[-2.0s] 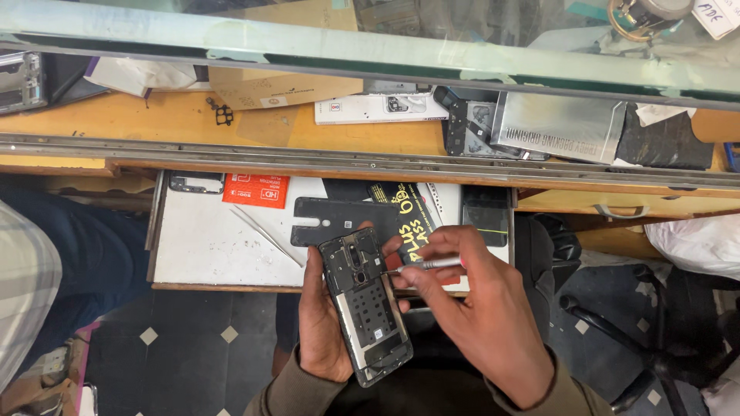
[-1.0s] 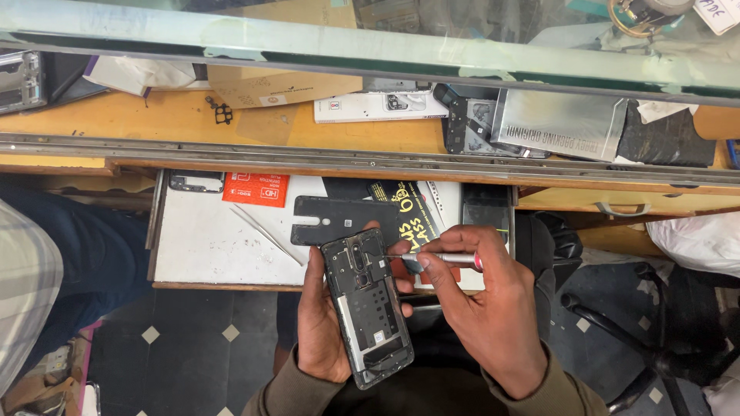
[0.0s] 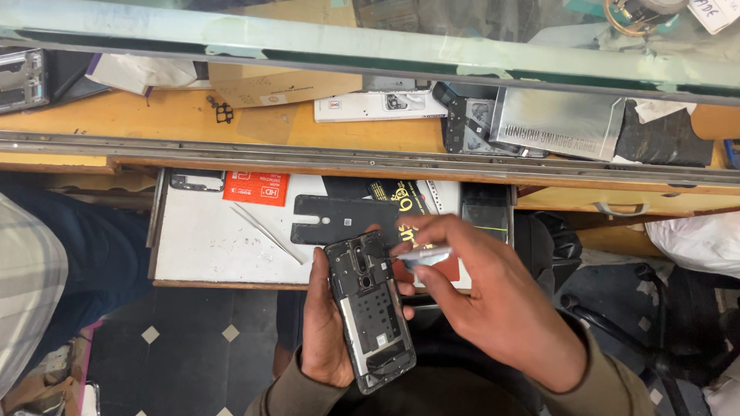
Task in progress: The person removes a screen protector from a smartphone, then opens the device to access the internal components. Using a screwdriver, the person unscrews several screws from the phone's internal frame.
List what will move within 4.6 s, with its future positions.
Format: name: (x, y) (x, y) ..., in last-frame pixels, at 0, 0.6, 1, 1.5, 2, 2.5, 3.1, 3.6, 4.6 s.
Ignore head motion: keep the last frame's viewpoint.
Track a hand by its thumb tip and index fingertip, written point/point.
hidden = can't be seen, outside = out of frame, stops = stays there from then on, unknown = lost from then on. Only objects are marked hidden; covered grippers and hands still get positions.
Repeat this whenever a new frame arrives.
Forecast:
silver screwdriver with pink cap: (423, 254) (429, 249) (433, 247) (435, 255) (435, 262) (432, 266) (428, 259) (424, 260) (440, 268)
right hand: (416, 264)/(426, 250) (429, 256)/(420, 233) (423, 260)/(428, 231) (426, 263)/(434, 247) (423, 265)/(432, 254) (417, 268)/(431, 255) (418, 271)/(429, 244) (428, 272)/(419, 230) (428, 270)/(443, 240)

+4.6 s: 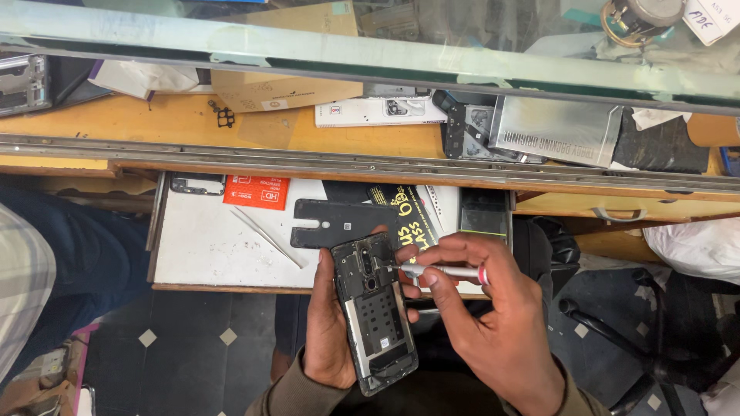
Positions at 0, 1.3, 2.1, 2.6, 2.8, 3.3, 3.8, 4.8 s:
smartphone with back cover removed: (373, 313) (384, 326) (382, 322) (383, 328) (383, 328) (388, 328) (397, 333) (393, 333)
silver screwdriver with pink cap: (441, 272) (422, 255) (430, 239) (448, 256) (453, 259) (435, 253) (434, 244) (432, 240)
left hand: (319, 251)/(384, 228) (329, 255)/(408, 255) (331, 254)/(401, 242) (330, 252)/(410, 245) (328, 255)/(405, 241) (336, 260)/(414, 264) (344, 259)/(433, 275) (341, 258)/(431, 272)
right hand: (428, 274)/(443, 245) (427, 268)/(424, 248) (419, 248)/(430, 216) (436, 257)/(449, 238) (441, 260)/(459, 242) (413, 255)/(429, 246) (421, 248)/(434, 236) (413, 243)/(428, 232)

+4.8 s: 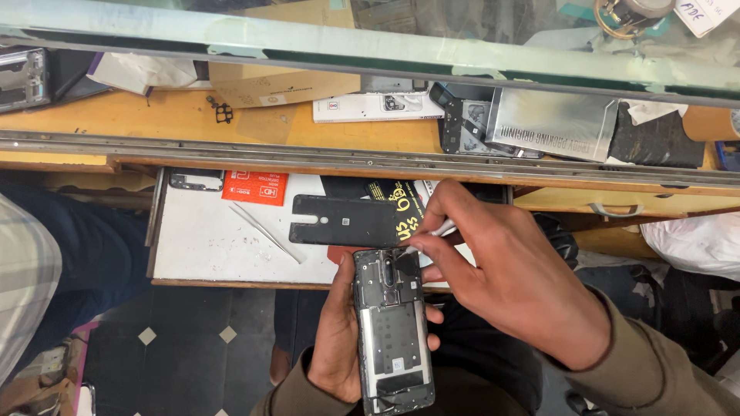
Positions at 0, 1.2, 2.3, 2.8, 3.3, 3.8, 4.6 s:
silver screwdriver with pink cap: (432, 237) (434, 247) (473, 236) (463, 247) (456, 236) (453, 239) (468, 241)
left hand: (341, 255)/(431, 270) (340, 257)/(428, 269) (329, 254)/(413, 244) (333, 261)/(409, 245) (339, 257)/(425, 256) (336, 254)/(417, 250) (342, 260)/(415, 250)
right hand: (414, 240)/(429, 229) (429, 257)/(439, 245) (452, 241)/(480, 216) (441, 246)/(462, 241) (444, 242)/(453, 229) (455, 250)/(460, 211) (465, 244)/(482, 219)

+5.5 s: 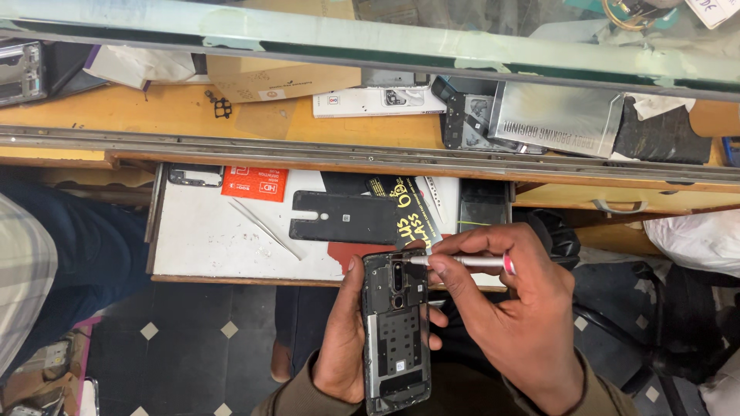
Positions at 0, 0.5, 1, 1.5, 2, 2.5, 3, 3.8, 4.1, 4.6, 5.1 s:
silver screwdriver with pink cap: (460, 262) (458, 265) (443, 247) (441, 233) (429, 247) (451, 244) (449, 252) (473, 254) (451, 267) (442, 287) (430, 274)
left hand: (348, 257)/(432, 270) (349, 259)/(432, 271) (353, 256)/(429, 264) (352, 255)/(429, 266) (353, 254)/(430, 268) (363, 262)/(431, 273) (363, 265)/(427, 263) (365, 257)/(432, 254) (364, 258)/(430, 251) (361, 256)/(425, 242) (361, 253)/(420, 243)
right hand: (444, 262)/(463, 244) (433, 259)/(466, 246) (416, 251)/(440, 249) (424, 243)/(444, 223) (426, 258)/(437, 234) (435, 253)/(448, 226) (446, 262)/(448, 236) (455, 252)/(475, 230) (435, 269)/(449, 249) (412, 287)/(440, 270) (425, 286)/(442, 268)

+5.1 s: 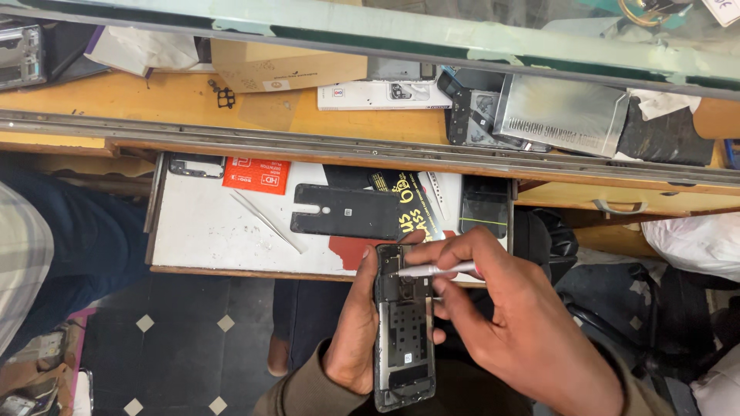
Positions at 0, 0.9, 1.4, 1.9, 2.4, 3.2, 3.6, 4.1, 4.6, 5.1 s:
silver screwdriver with pink cap: (436, 269) (438, 260) (435, 268) (446, 257) (457, 266) (463, 248) (458, 251) (455, 232) (446, 240) (449, 241)
left hand: (365, 247)/(424, 239) (375, 248)/(434, 248) (368, 247)/(435, 256) (371, 241)/(434, 260) (367, 243)/(425, 239) (376, 245)/(445, 271) (376, 247)/(443, 268) (369, 240)/(443, 268) (375, 245)/(446, 271) (374, 246)/(440, 274)
right hand: (430, 281)/(448, 263) (422, 265)/(436, 254) (434, 282)/(440, 256) (430, 266)/(441, 244) (440, 271)/(454, 245) (448, 246)/(469, 224) (434, 246)/(469, 241) (433, 245)/(460, 217) (442, 245)/(453, 228) (440, 252)/(461, 218)

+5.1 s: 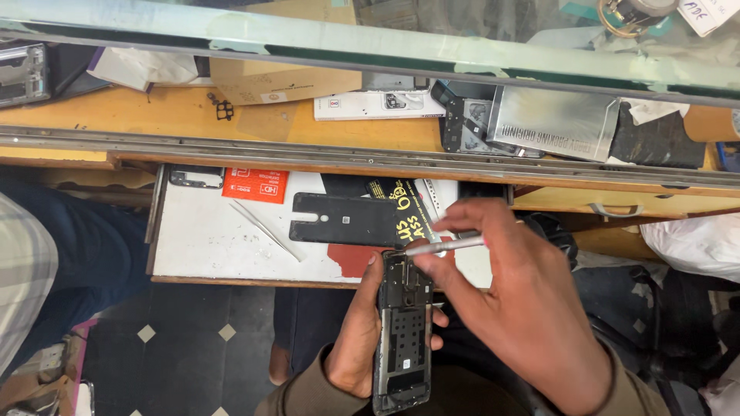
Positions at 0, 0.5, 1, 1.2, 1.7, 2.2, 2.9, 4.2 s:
smartphone with back cover removed: (404, 332) (404, 332) (400, 328) (401, 325) (397, 317) (386, 301) (404, 297) (422, 237)
silver screwdriver with pink cap: (443, 246) (438, 254) (482, 241) (511, 263) (509, 308) (461, 314) (454, 314) (455, 311)
left hand: (371, 252)/(436, 279) (369, 257)/(434, 272) (367, 249)/(427, 243) (358, 245)/(424, 233) (345, 243)/(413, 225) (314, 243)/(374, 208) (342, 242)/(391, 218) (352, 199)/(395, 179)
right hand: (434, 258)/(454, 224) (442, 266)/(446, 231) (473, 246)/(492, 206) (514, 230)/(521, 183) (490, 265)/(480, 276) (447, 313)/(435, 324) (421, 329)/(415, 303) (442, 287)/(434, 261)

